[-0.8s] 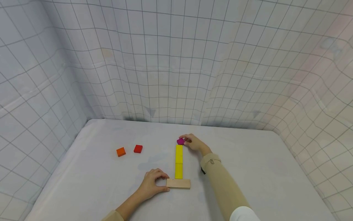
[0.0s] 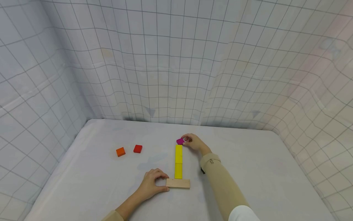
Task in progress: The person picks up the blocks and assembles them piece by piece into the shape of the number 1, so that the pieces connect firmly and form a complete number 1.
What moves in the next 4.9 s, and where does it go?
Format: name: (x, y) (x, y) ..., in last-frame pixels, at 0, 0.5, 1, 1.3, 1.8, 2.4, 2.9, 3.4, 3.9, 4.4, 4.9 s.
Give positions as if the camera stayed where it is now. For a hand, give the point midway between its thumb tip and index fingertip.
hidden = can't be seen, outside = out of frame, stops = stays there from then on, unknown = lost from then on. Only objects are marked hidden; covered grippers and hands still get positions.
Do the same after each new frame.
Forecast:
left hand: (164, 183) (164, 183) (164, 183) (164, 184) (161, 177) (139, 159) (124, 149) (117, 149) (116, 151) stops

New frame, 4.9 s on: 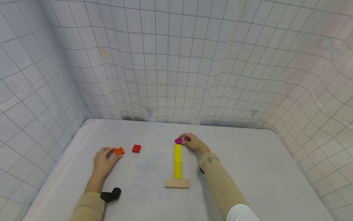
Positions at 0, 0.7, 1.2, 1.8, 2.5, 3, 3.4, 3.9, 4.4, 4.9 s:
orange square block: (119, 151) (119, 150) (124, 146) (137, 143) (152, 141) (161, 141) (165, 142) (168, 142) stops
left hand: (114, 152) (113, 151) (119, 147) (132, 143) (147, 142) (155, 142) (160, 142) (163, 142) stops

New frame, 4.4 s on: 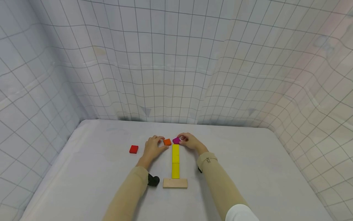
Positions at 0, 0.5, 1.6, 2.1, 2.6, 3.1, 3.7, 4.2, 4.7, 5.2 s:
left hand: (161, 143) (161, 142) (163, 143) (163, 143) (162, 142) (159, 141) (147, 140) (135, 143) (128, 147) (127, 148)

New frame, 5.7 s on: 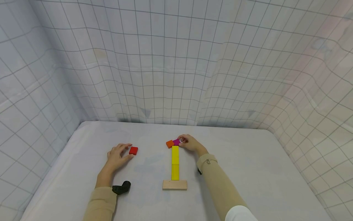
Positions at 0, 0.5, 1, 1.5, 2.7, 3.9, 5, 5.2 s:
red square block: (133, 151) (134, 151) (133, 150) (134, 150) (145, 147) (162, 147) (165, 148) (165, 148)
left hand: (127, 149) (127, 149) (127, 150) (127, 151) (140, 148) (156, 148) stops

